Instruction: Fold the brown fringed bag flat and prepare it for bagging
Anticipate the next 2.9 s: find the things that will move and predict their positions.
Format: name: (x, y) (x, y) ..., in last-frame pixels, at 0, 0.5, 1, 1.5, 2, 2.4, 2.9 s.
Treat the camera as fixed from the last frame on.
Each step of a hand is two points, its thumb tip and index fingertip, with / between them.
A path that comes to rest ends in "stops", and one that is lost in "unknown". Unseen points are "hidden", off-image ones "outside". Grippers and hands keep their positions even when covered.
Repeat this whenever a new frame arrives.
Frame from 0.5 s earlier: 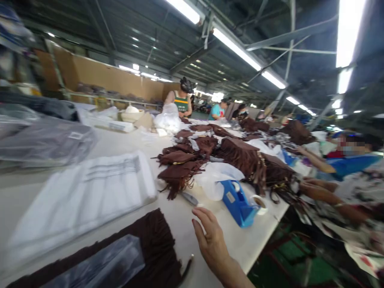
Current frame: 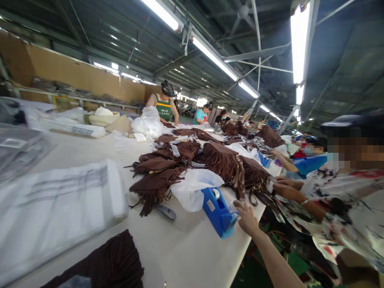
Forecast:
translucent plastic bag with printed text: (57, 206) (57, 206) (57, 206) (21, 217) (12, 219) (31, 208) outside
right hand: (238, 208)/(236, 201) (164, 209)/(173, 213) (69, 243)/(65, 244) (73, 232)/(71, 232) (56, 237)/(73, 226) (68, 226)/(68, 223) (121, 201)/(116, 202)

